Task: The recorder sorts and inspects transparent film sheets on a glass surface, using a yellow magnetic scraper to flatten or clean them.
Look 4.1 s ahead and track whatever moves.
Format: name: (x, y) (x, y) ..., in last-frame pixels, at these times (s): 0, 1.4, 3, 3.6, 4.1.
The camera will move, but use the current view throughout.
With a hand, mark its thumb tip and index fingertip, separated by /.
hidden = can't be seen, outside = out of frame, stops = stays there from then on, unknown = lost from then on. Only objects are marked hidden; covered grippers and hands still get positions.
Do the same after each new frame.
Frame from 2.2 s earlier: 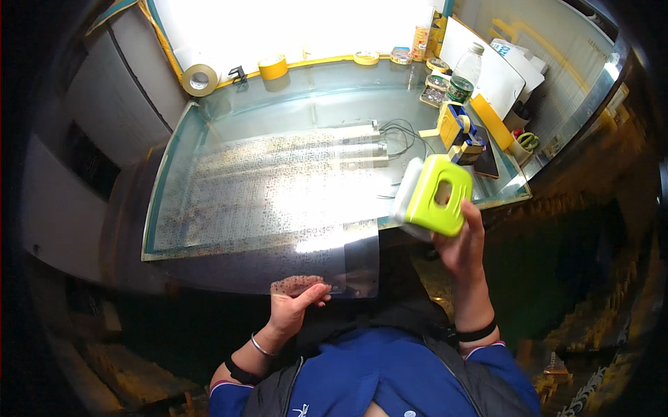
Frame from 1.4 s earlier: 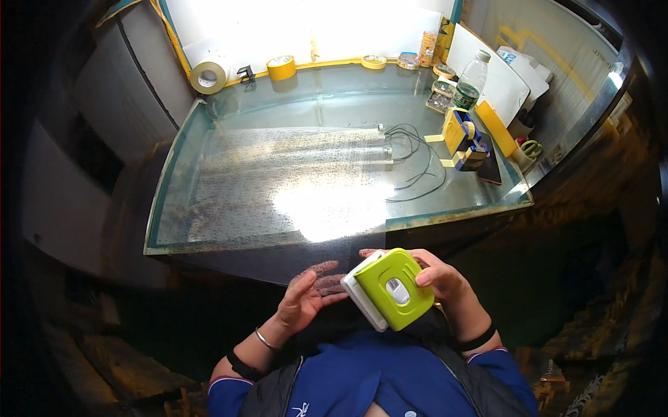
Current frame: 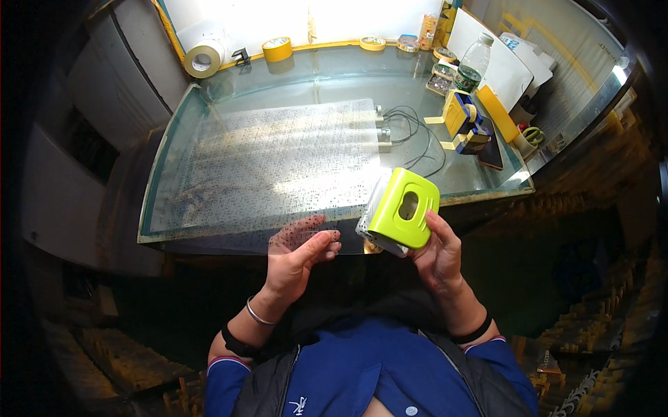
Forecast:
lime green hole punch: (400, 211) (413, 177) (455, 121) (429, 161) (420, 166)
transparent printed film sheets: (282, 177) (292, 189) (299, 192) (293, 187) (292, 187)
left hand: (322, 237)/(322, 220) (328, 275)/(327, 259) (312, 307)/(315, 294) (316, 295)/(318, 281) (317, 293)/(319, 279)
right hand: (431, 214)/(410, 202) (446, 182)/(428, 172) (487, 127)/(468, 116) (464, 171)/(442, 153) (451, 176)/(435, 161)

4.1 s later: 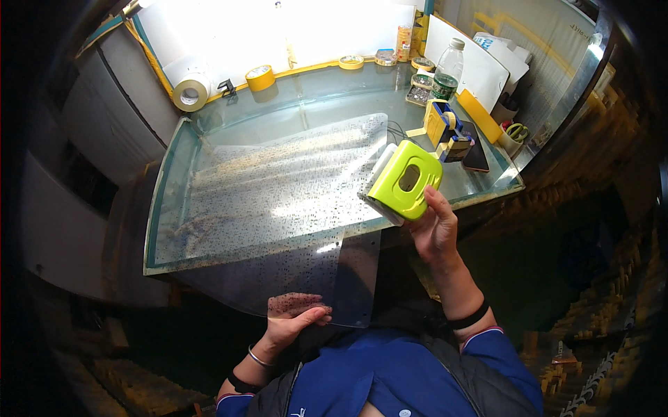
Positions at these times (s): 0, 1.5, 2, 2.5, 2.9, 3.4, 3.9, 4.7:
lime green hole punch: (402, 181) (415, 186) (372, 282) (433, 280) (434, 247) (453, 227) (415, 260) (388, 296)
transparent printed film sheets: (284, 214) (239, 215) (265, 205) (276, 225) (286, 237) (254, 221) (258, 216) (266, 214)
left hand: (318, 312)/(318, 298) (174, 295)/(171, 293) (317, 297)/(318, 291) (189, 287)/(213, 278) (229, 296)/(237, 311) (273, 335)/(275, 338) (306, 273)/(326, 276) (327, 286)/(326, 270)
right hand: (432, 188)/(416, 175) (447, 171)/(401, 166) (399, 255)/(351, 260) (453, 248)/(415, 259) (459, 220)/(436, 229) (475, 212)/(442, 206) (447, 240)/(421, 243) (413, 280)/(375, 273)

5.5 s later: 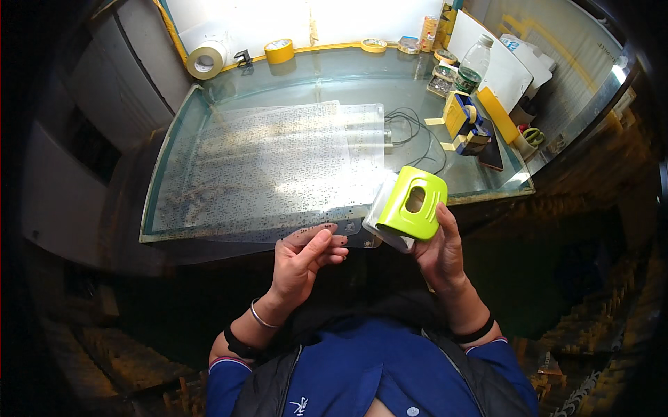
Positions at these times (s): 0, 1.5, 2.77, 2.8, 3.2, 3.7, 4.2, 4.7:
lime green hole punch: (408, 206) (412, 173) (441, 127) (441, 126) (440, 121) (426, 147) (414, 167) (405, 169)
transparent printed film sheets: (282, 175) (286, 189) (287, 195) (287, 194) stops
left hand: (323, 234)/(334, 228) (325, 276)/(334, 272) (313, 314)/(321, 311) (313, 315)/(320, 313) (311, 314)/(318, 311) (310, 309)/(317, 308) (314, 303)/(322, 300) (315, 304)/(322, 303)
right hand: (442, 204)/(417, 194) (445, 172)/(422, 163) (476, 130)/(451, 118) (477, 129)/(452, 119) (474, 126)/(451, 116) (458, 148)/(437, 135) (446, 171)/(424, 156) (435, 174)/(420, 164)

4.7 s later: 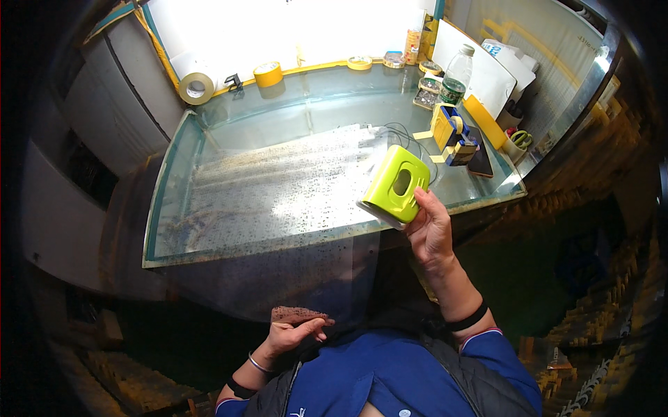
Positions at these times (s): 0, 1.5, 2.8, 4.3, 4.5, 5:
lime green hole punch: (396, 186) (420, 211) (399, 210) (434, 142) (441, 135) (441, 135)
transparent printed film sheets: (280, 214) (278, 194) (281, 204) (288, 212) stops
left hand: (318, 321)/(325, 319) (310, 246)/(317, 236) (321, 270)/(324, 256) (316, 322)/(322, 309) (314, 325)/(320, 314) unknown
right hand: (424, 188)/(409, 180) (451, 208)/(428, 199) (431, 206)/(408, 198) (470, 146)/(447, 133) (479, 140)/(453, 126) (475, 139)/(452, 128)

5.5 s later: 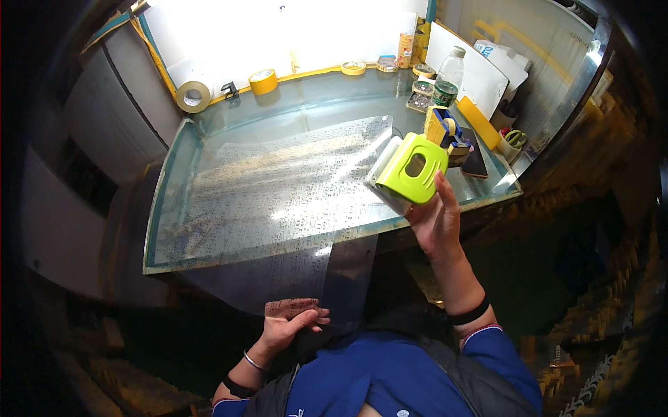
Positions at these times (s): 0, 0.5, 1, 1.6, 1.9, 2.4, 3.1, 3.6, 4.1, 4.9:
lime green hole punch: (409, 170) (400, 182) (398, 182) (413, 225) (361, 283) (295, 159) (304, 83) (295, 72) stops
transparent printed film sheets: (282, 214) (280, 213) (279, 215) (280, 187) (280, 187) (280, 187) (280, 187) (304, 177) (313, 151) (232, 193)
left hand: (312, 313)/(317, 302) (315, 310)/(319, 297) (317, 308)/(321, 297) (345, 298)/(357, 295) (359, 329)/(336, 252) (311, 195)/(269, 136) (324, 90)/(300, 91) (326, 104)/(314, 102) (322, 95)/(309, 90) (161, 253)/(148, 249)
right hand: (443, 173)/(420, 158) (435, 185)/(413, 171) (429, 185)/(412, 174) (444, 216)/(417, 208) (377, 262)/(361, 264) (427, 222)/(407, 199) (431, 199)/(430, 184) (429, 196)/(429, 185) (437, 193)/(437, 184) (435, 181)/(434, 175)

